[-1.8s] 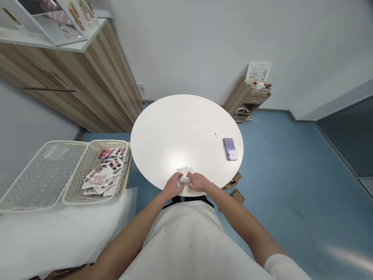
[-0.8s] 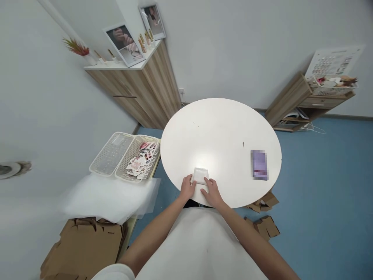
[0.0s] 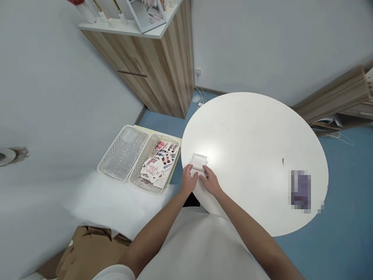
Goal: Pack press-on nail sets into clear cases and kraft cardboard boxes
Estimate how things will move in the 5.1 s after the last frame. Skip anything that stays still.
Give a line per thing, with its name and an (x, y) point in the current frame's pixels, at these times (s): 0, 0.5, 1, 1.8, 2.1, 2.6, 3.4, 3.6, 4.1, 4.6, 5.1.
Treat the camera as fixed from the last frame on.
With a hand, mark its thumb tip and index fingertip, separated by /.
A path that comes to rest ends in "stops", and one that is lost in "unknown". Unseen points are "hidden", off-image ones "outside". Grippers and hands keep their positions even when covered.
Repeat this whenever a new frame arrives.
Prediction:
white foam-wrapped nail case: (199, 163) (192, 153) stops
kraft cardboard mailer box: (93, 255) (93, 255) (93, 255) (93, 255) (93, 255) (93, 255) (103, 262) (94, 273) (97, 274) (141, 221) (228, 185)
left hand: (196, 172)/(193, 164) (190, 166)/(186, 157) (191, 186)/(187, 177) (150, 268)/(147, 255) outside/(127, 274) (136, 278)/(133, 271) outside outside outside (123, 270)/(122, 253) (201, 201)/(203, 196)
right hand: (201, 175)/(203, 165) (193, 167)/(199, 156) (203, 187)/(206, 172) (167, 235)/(165, 226) (142, 260)/(139, 250) (141, 274)/(135, 260) outside/(129, 266) outside/(114, 252) (121, 266)/(102, 256) (177, 236)/(175, 215) (257, 208)/(250, 197)

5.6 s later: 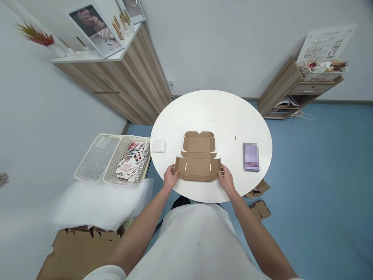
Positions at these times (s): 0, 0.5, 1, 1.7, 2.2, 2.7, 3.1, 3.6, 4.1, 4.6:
left hand: (178, 171)/(175, 165) (189, 184)/(189, 173) (186, 179)/(192, 178) (189, 175)/(194, 159) (189, 176)/(194, 160) (179, 174)/(178, 166) (187, 173)/(183, 167) (181, 174)/(181, 170) (189, 187)/(183, 162) (191, 186)/(187, 162)
right hand: (220, 172)/(219, 163) (216, 156)/(222, 149) (214, 149)/(213, 148) (216, 158)/(214, 158) (205, 180)/(204, 160) (205, 180)/(204, 160) (203, 180)/(202, 161) (201, 190)/(199, 166) (203, 188)/(200, 166) (211, 182)/(220, 167)

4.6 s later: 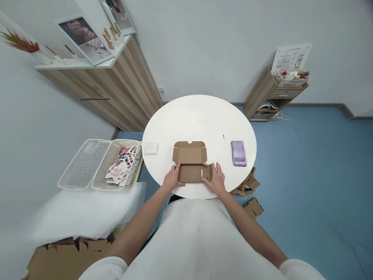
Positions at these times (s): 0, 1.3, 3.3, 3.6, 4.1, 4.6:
white foam-wrapped nail case: (151, 148) (151, 148) (149, 148) (149, 149) (175, 153) (194, 162)
kraft cardboard mailer box: (191, 163) (193, 165) (195, 153) stops
left hand: (184, 185)/(180, 162) (189, 189)/(183, 165) (150, 155)/(142, 150) (149, 154)/(149, 151) (170, 160)/(170, 154) (195, 169)/(190, 162)
right hand: (203, 179)/(211, 164) (206, 174)/(206, 171) (156, 153)/(161, 149) (154, 153)/(158, 148) (182, 160)/(183, 155) (201, 171)/(199, 163)

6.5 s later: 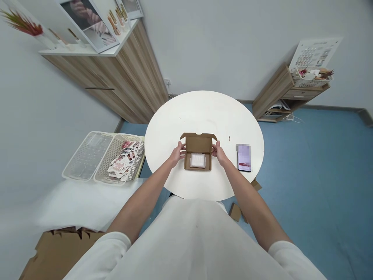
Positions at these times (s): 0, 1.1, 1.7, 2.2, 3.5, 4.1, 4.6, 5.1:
kraft cardboard mailer box: (198, 152) (198, 166) (197, 166) (199, 166) (199, 169) (198, 169) (195, 169) (188, 174)
left hand: (180, 141)/(187, 144) (193, 172)/(190, 165) (191, 184)/(185, 165) (186, 161)/(187, 161) (186, 166)/(188, 161) (187, 166)/(188, 167) (185, 169)/(185, 165) (179, 183)/(174, 170)

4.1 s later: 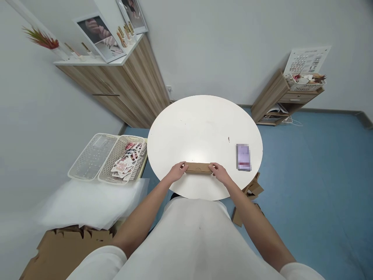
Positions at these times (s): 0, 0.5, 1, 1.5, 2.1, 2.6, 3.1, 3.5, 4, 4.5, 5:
kraft cardboard mailer box: (198, 168) (196, 169) (189, 174) (190, 174) (222, 188) (277, 197) (272, 189) hidden hidden hidden hidden
left hand: (188, 165)/(189, 167) (186, 168)/(186, 165) (180, 183)/(175, 170) (181, 178)/(178, 169) (214, 191)/(211, 179) (274, 204)/(267, 186) (259, 200)/(255, 188) (217, 191)/(212, 182) (136, 214)/(135, 204) (113, 201)/(114, 194) (115, 173)/(115, 172)
right hand: (210, 165)/(209, 166) (209, 168)/(208, 163) (198, 186)/(201, 175) (197, 182)/(203, 174) (234, 194)/(240, 188) (289, 207)/(297, 206) (280, 203)/(284, 197) (244, 183)/(243, 174) (153, 194)/(152, 189) (131, 180)/(131, 176) (126, 165)/(125, 161)

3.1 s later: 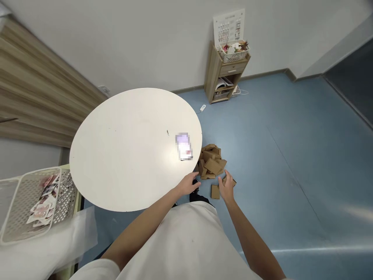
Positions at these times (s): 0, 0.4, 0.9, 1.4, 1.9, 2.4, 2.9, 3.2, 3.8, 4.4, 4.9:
pink press-on nail card: hidden hidden hidden hidden (23, 218) (37, 215) (13, 226) (15, 238) (72, 221) (110, 193) (112, 185)
left hand: (200, 183)/(198, 172) (152, 195)/(151, 185) (55, 267)/(57, 254) (16, 269)/(22, 256) (19, 229)/(27, 225) (41, 220)/(47, 216) (24, 229)/(18, 222) (14, 244)/(6, 234) (67, 213)/(71, 202) (102, 191)/(108, 186) (105, 187)/(110, 188)
right hand: (220, 177)/(225, 169) (179, 175)/(180, 165) (68, 236)/(71, 229) (41, 229)/(45, 222) (39, 211)/(38, 205) (47, 213)/(47, 208) (24, 224)/(26, 219) (19, 239)/(31, 221) (81, 224)/(89, 224) (112, 183)/(113, 181) (121, 178)/(125, 169)

